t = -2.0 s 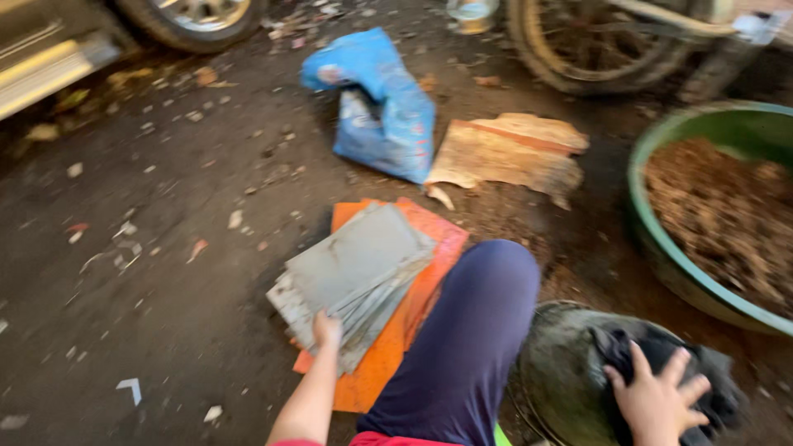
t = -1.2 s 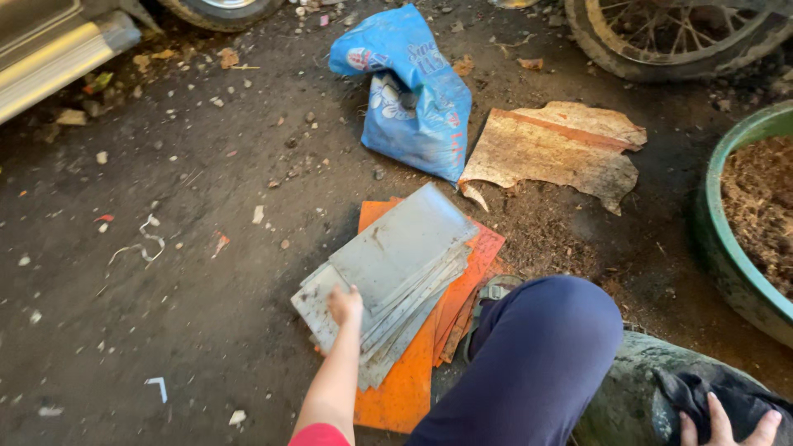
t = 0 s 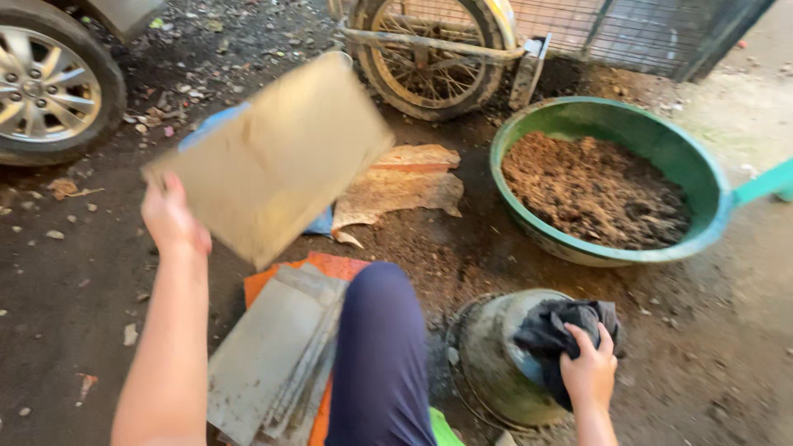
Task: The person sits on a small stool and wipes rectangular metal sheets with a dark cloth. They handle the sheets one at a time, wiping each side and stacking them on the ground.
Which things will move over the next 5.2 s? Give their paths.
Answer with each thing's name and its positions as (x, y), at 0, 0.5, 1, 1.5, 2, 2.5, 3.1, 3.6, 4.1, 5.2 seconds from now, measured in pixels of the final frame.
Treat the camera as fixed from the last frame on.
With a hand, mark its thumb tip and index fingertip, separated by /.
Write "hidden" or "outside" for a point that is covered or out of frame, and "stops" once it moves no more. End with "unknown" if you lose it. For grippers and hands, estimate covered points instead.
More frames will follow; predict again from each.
gray rectangular metal sheet: (273, 161) (538, 315) (551, 353) (538, 356) (534, 355) (520, 346) (536, 343) (535, 337) (534, 335) (540, 324)
dark cloth: (564, 341) (741, 387) (507, 320) (769, 426) (580, 315) (579, 304) (658, 341) (520, 317) (679, 376) (665, 341)
left hand: (174, 168)/(179, 162) (455, 246)/(467, 252) (471, 286)/(471, 297) (466, 283)/(467, 296) (468, 296)/(456, 293) (455, 307)/(454, 311) (461, 303)/(458, 303) (456, 297)/(450, 303) (462, 323)/(450, 303) (460, 298)/(443, 286)
right hand: (570, 352)/(574, 323) (731, 375)/(781, 370) (490, 356)/(482, 333) (744, 418)/(753, 389) (575, 349)/(568, 338) (575, 340)/(559, 314) (642, 369)/(634, 343) (503, 367)/(492, 340) (673, 394)/(668, 357) (656, 344)/(650, 325)

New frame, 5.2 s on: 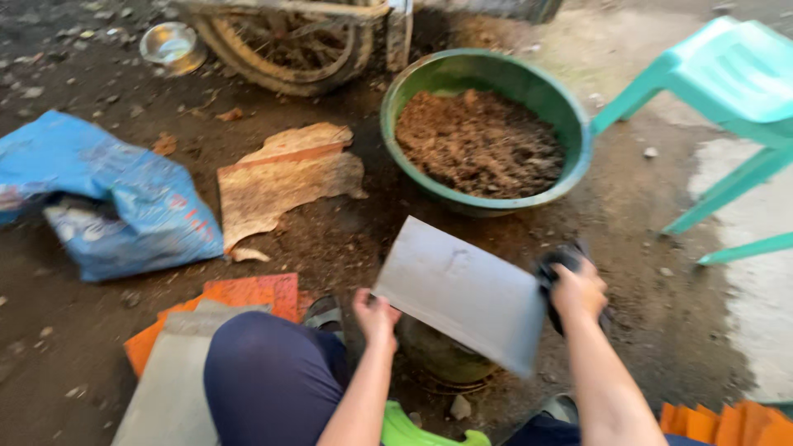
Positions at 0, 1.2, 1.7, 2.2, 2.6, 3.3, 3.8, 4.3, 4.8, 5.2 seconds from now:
gray rectangular metal sheet: (461, 292) (461, 305) (464, 313) (460, 310) (449, 309) (463, 305) (463, 305) (463, 305) (479, 308) (462, 307)
dark cloth: (565, 282) (568, 298) (510, 260) (488, 274) (523, 303) (590, 293) (368, 186) (398, 163) (420, 268) (556, 281)
left hand: (381, 287)/(361, 279) (392, 300)/(383, 307) (402, 311)/(400, 311) (391, 290)/(380, 289) (387, 291)/(386, 295) (389, 224)/(370, 210) (290, 149)/(366, 151) (267, 130)/(309, 115) (393, 262)/(393, 274) (392, 264)/(393, 279)
right hand: (555, 277)/(548, 262) (565, 302)/(560, 279) (489, 284)/(490, 276) (478, 298)/(469, 287) (508, 325)/(501, 311) (623, 275)/(622, 243) (391, 206)/(362, 181) (413, 177)/(387, 158) (437, 277)/(420, 253) (554, 302)/(543, 283)

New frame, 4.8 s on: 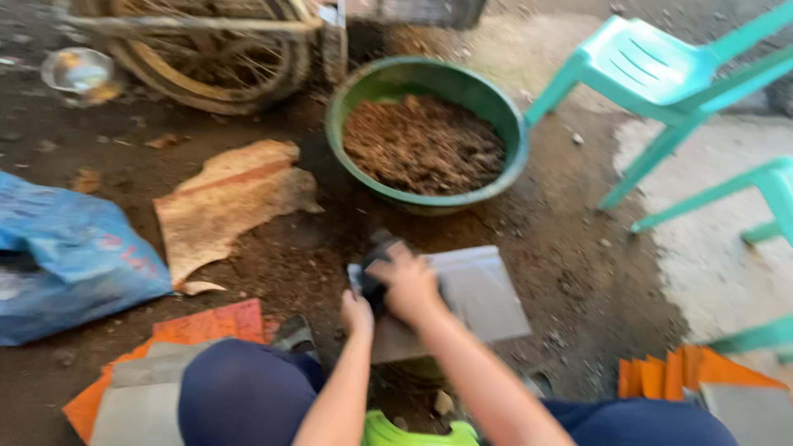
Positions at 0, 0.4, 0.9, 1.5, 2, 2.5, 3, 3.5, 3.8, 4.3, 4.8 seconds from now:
gray rectangular metal sheet: (444, 304) (427, 305) (449, 276) (452, 288) (452, 277) (484, 238) (463, 254) (464, 248) (472, 248) (442, 301) (422, 290)
dark cloth: (382, 273) (510, 266) (498, 185) (556, 307) (544, 306) (632, 216) (544, 188) (487, 278) (474, 309) (554, 312) (513, 273)
left hand: (354, 271)/(356, 284) (353, 273)/(357, 288) (381, 245)/(378, 244) (365, 258)/(364, 255) (354, 264)/(357, 259) (409, 259)/(373, 229) (480, 189)/(475, 159) (469, 196)/(456, 201) (469, 211)/(460, 197) (387, 309)/(399, 309) (347, 287)/(351, 295)
right hand: (400, 279)/(380, 258) (511, 286)/(499, 270) (509, 232)/(489, 206) (567, 288)/(569, 256) (548, 273)/(540, 249) (573, 199)/(563, 184) (539, 184)/(527, 172) (492, 238)/(501, 220) (489, 272)/(491, 251) (567, 294)/(575, 277) (518, 268)/(529, 250)

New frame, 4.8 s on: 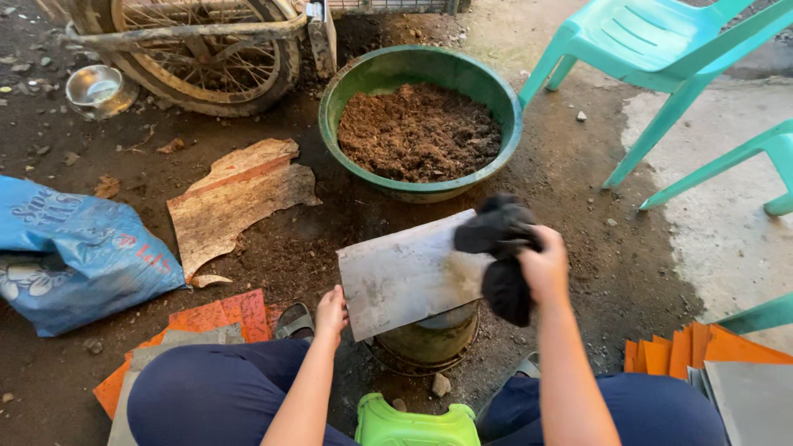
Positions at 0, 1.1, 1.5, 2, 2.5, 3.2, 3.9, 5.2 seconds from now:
gray rectangular metal sheet: (415, 273) (419, 282) (426, 308) (431, 314) (416, 296) (423, 297) (416, 305) (414, 305)
dark cloth: (503, 251) (425, 277) (516, 241) (420, 274) (548, 277) (550, 274) (537, 267) (478, 235)
left hand: (341, 272)/(347, 280) (349, 286)/(345, 295) (349, 294)/(344, 303) (356, 291)/(352, 307) (347, 299)/(348, 316) (436, 253)/(423, 207) (375, 285)/(329, 273) (345, 277)/(338, 290)
right hand: (508, 246)/(518, 228) (426, 300)/(418, 293) (515, 243)/(500, 229) (410, 291)/(400, 286) (549, 262)/(539, 249) (565, 261)/(567, 235) (546, 254)/(541, 226) (482, 252)/(470, 247)

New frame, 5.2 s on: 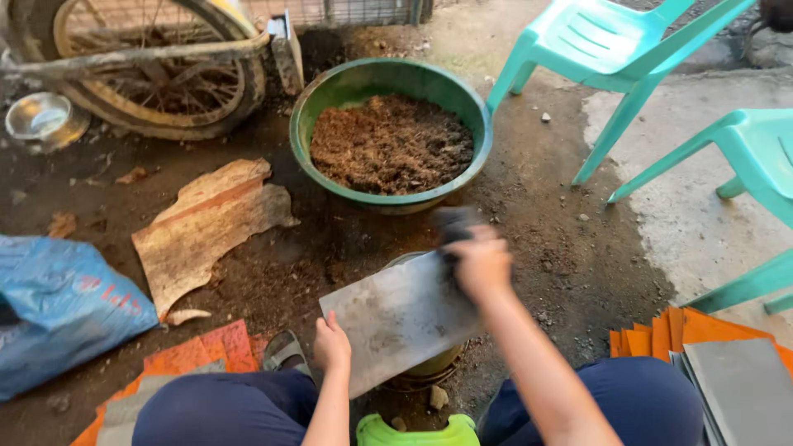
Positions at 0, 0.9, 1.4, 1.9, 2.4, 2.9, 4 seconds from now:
gray rectangular metal sheet: (403, 318) (408, 317) (404, 315) (410, 310) (409, 299) (433, 285) (425, 277)
dark cloth: (460, 242) (415, 276) (500, 280) (416, 264) (513, 269) (418, 214) (534, 290)
left hand: (330, 297)/(324, 312) (335, 300)/(332, 318) (331, 303)/(328, 316) (347, 308)/(341, 311) (333, 294)/(324, 299) (357, 266)/(354, 255) (320, 277)/(321, 271)
right hand: (465, 259)/(452, 255) (412, 297)/(404, 286) (499, 300)/(488, 282) (410, 299)/(401, 293) (502, 257)/(518, 245) (441, 236)/(418, 224) (540, 270)/(537, 242)

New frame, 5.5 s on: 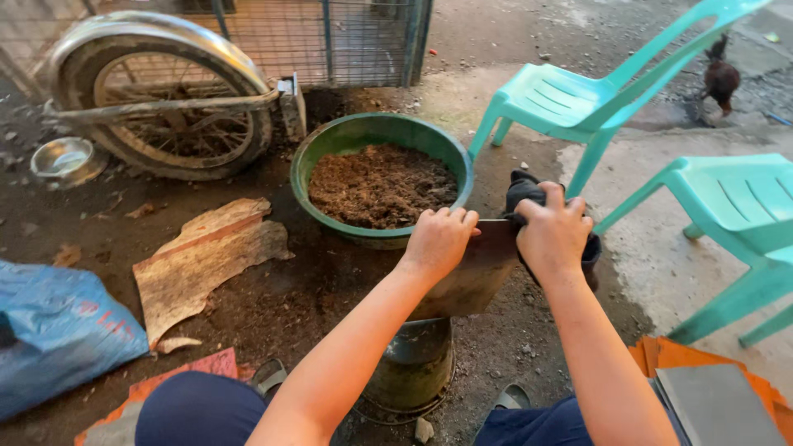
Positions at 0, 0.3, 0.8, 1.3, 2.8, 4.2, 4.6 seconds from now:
gray rectangular metal sheet: (468, 269) (452, 266) (456, 276) (400, 298) (372, 267) outside hidden
dark cloth: (543, 223) (544, 238) (474, 350) (508, 279) (411, 340) (400, 317) (400, 317)
left hand: (480, 233)/(466, 220) (457, 225)/(443, 223) (455, 248)/(441, 236) (332, 282)/(320, 280) (290, 297)/(295, 292) (95, 310)/(89, 295) outside
right hand: (539, 223)/(528, 211) (552, 221)/(556, 205) (482, 311)/(481, 295) (497, 278)/(489, 268) (407, 331)/(409, 293) (716, 350)/(735, 340) (378, 330)/(374, 291)

